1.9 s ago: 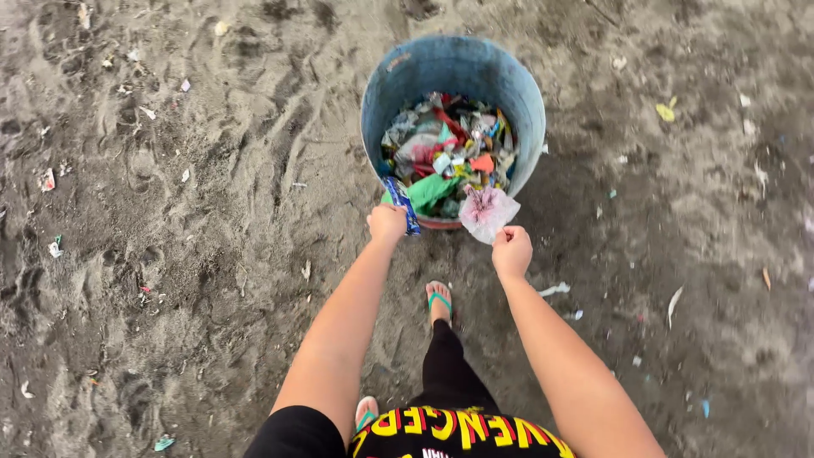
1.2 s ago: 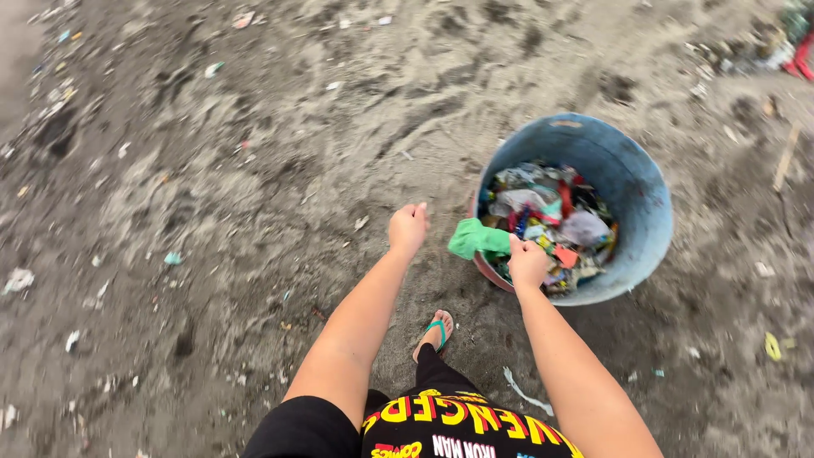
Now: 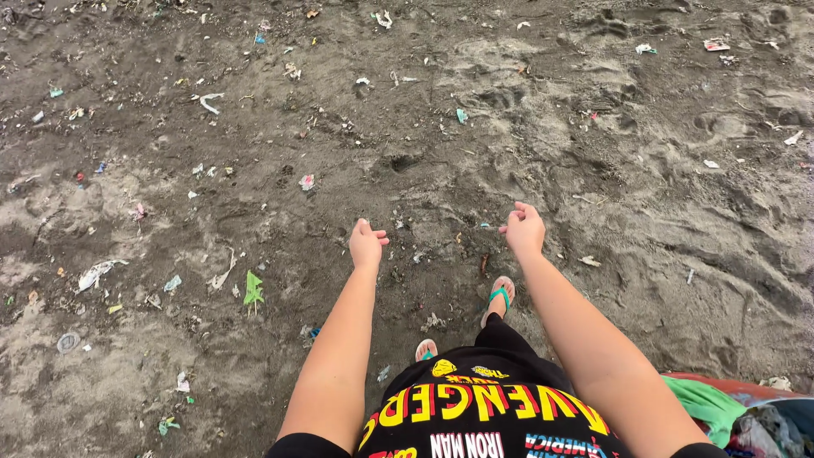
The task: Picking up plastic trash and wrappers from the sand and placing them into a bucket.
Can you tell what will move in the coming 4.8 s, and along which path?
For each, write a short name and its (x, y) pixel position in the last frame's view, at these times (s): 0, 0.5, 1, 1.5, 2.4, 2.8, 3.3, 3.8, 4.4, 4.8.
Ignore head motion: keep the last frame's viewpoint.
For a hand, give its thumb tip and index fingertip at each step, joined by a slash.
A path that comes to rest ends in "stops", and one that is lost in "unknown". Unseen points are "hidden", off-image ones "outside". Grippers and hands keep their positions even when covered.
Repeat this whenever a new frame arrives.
red, white and black coffee sachet: (716, 45) (716, 45) (716, 45) (716, 45) (716, 45) (716, 45) (716, 45) (725, 44) outside outside
left hand: (363, 221)/(367, 219) (513, 121)/(495, 116) (586, 32)/(575, 32) outside outside outside (689, 9)/(684, 12) (676, 21)/(672, 23) outside outside
right hand: (513, 215)/(516, 205) (622, 150)/(624, 146) (686, 88)/(685, 85) (751, 41)/(750, 41) outside (769, 26)/(765, 30) (708, 78)/(707, 78) (708, 73)/(707, 74) (812, 21)/(813, 26) outside

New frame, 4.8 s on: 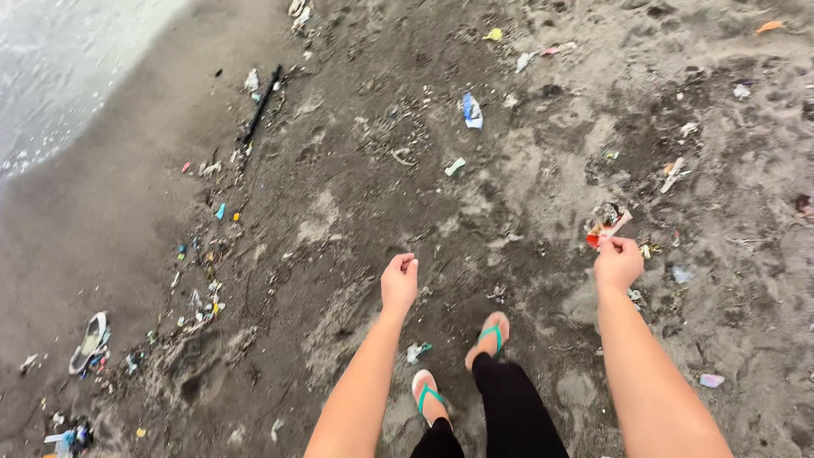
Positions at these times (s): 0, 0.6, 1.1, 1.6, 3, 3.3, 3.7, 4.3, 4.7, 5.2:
red, white and black coffee sachet: (607, 225) (673, 108) outside outside outside outside outside outside outside outside
pink, yellow and white wrapper: (556, 50) (556, 50) (556, 50) (556, 50) outside outside outside outside outside outside
left hand: (414, 261)/(411, 256) (483, 129)/(484, 135) (511, 48)/(504, 53) (550, 11)/(544, 17) outside/(567, 1) outside outside outside outside outside
right hand: (604, 241)/(610, 243) (660, 142)/(666, 145) (674, 35)/(678, 38) (660, 18)/(662, 22) (659, 14)/(662, 17) outside outside outside outside outside

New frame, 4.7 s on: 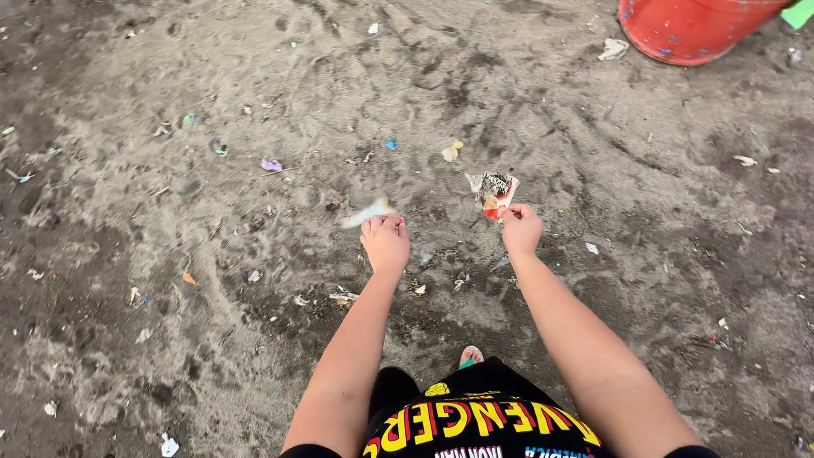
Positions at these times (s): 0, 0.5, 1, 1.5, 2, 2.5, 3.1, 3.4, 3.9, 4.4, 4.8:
red, white and black coffee sachet: (495, 193) (545, 135) (641, 82) (730, 16) outside outside outside outside hidden hidden hidden
pink, yellow and white wrapper: (371, 212) (461, 110) (553, 44) outside outside outside outside (708, 3) (731, 12) stops
left hand: (403, 226)/(399, 225) (471, 138)/(466, 135) (576, 55)/(573, 52) outside outside outside outside outside outside (593, 36)/(589, 38) (592, 48)/(589, 48)
right hand: (503, 208)/(506, 210) (551, 151)/(552, 152) (645, 95)/(645, 99) (735, 27)/(734, 32) outside outside outside outside outside (616, 58)/(616, 59) (617, 75)/(619, 75)

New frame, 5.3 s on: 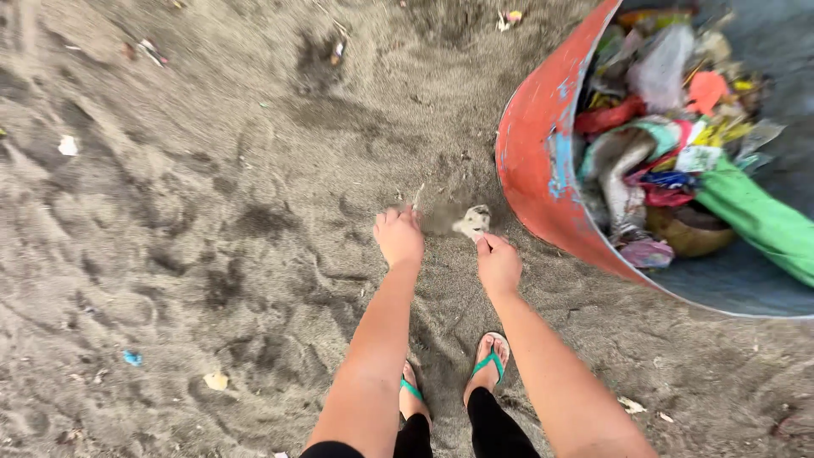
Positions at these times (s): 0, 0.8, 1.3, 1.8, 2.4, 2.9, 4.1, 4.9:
crumpled dirty off-white plastic piece: (473, 223) (532, 287) outside outside outside hidden hidden hidden
small thin pale plastic scrap: (418, 196) (397, 280) (761, 203) (669, 276) outside hidden hidden hidden
left hand: (414, 213)/(409, 204) (391, 289)/(383, 264) (720, 226)/(695, 203) (639, 270)/(614, 281) outside outside outside outside
right hand: (481, 238)/(481, 232) (603, 259)/(603, 245) outside (750, 231)/(755, 236) (378, 446)/(356, 424) outside outside outside

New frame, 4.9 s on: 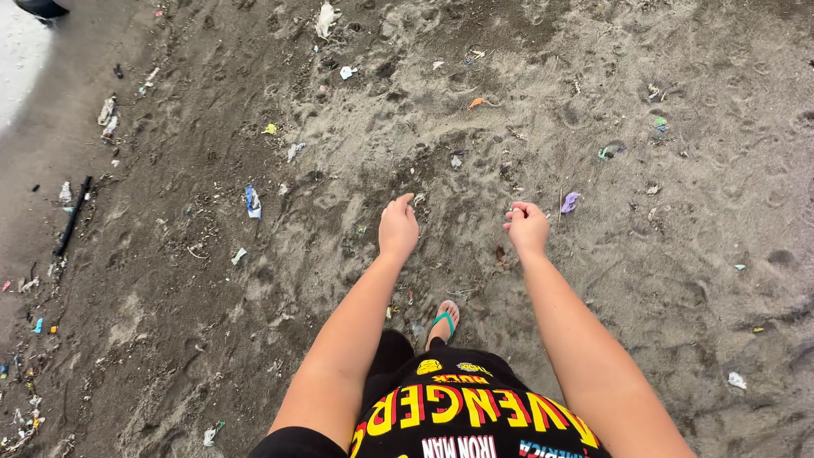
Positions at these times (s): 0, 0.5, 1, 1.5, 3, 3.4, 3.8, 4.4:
left hand: (408, 212)/(410, 198) (435, 77)/(433, 71) outside outside outside outside outside outside
right hand: (518, 210)/(513, 205) (549, 94)/(544, 92) (586, 6)/(583, 8) outside outside outside outside outside

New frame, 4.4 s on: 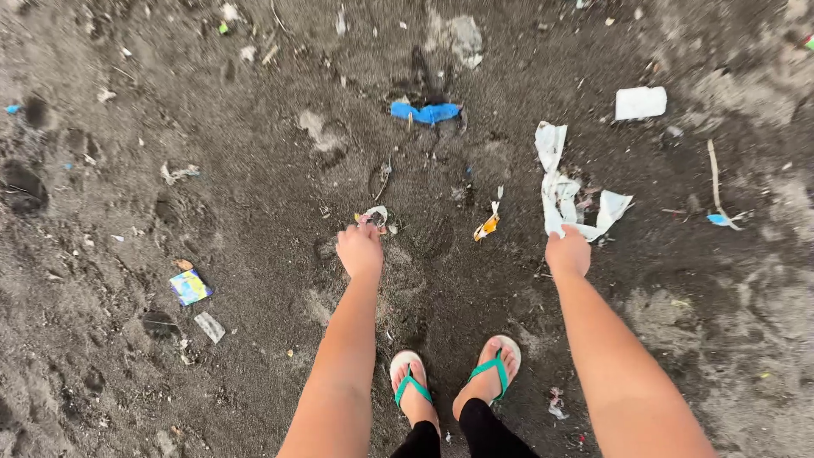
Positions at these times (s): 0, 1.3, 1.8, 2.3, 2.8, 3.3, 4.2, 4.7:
torn white plastic bag: (568, 193) (652, 333) outside hidden hidden hidden hidden hidden
small clear and red wrapper: (373, 219) (323, 346) outside hidden hidden hidden hidden hidden
left hand: (373, 230)/(370, 232) (283, 355)/(280, 352) unknown
right hand: (550, 234)/(560, 229) (654, 383)/(660, 368) outside unknown

